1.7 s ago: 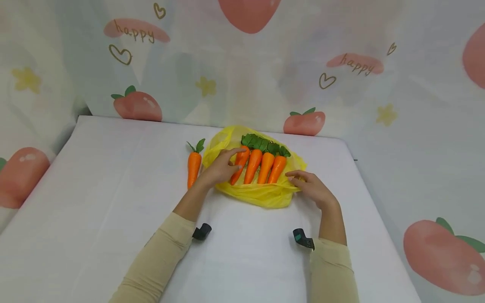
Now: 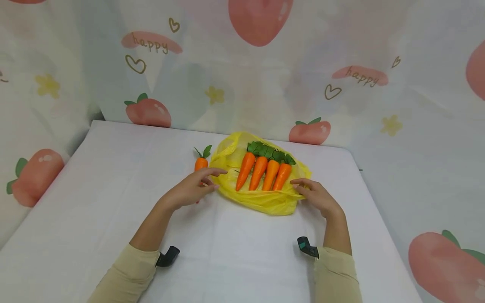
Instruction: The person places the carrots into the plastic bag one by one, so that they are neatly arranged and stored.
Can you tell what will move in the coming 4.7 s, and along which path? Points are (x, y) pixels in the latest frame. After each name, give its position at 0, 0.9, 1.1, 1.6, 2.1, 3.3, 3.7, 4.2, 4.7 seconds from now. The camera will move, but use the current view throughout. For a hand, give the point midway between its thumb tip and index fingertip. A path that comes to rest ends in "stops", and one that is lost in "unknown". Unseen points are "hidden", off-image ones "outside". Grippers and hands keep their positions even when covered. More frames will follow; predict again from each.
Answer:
left hand: (231, 180) (205, 183) (200, 183) (195, 183) (197, 182) (212, 175) (215, 173) (213, 171) (210, 168)

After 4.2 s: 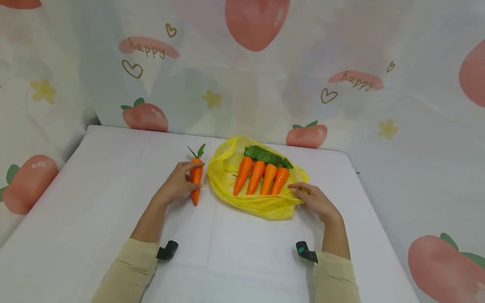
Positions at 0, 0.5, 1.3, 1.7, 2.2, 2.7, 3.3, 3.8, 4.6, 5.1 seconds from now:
orange toy carrot with green leaves: (196, 176) (192, 174) (185, 178) (187, 180) (194, 178) (211, 176) (227, 181) (236, 185) (234, 177) (233, 172)
left hand: (210, 175) (208, 172) (202, 178) (202, 179) (209, 178) (227, 178) (243, 183) (250, 187) (247, 177) (247, 170)

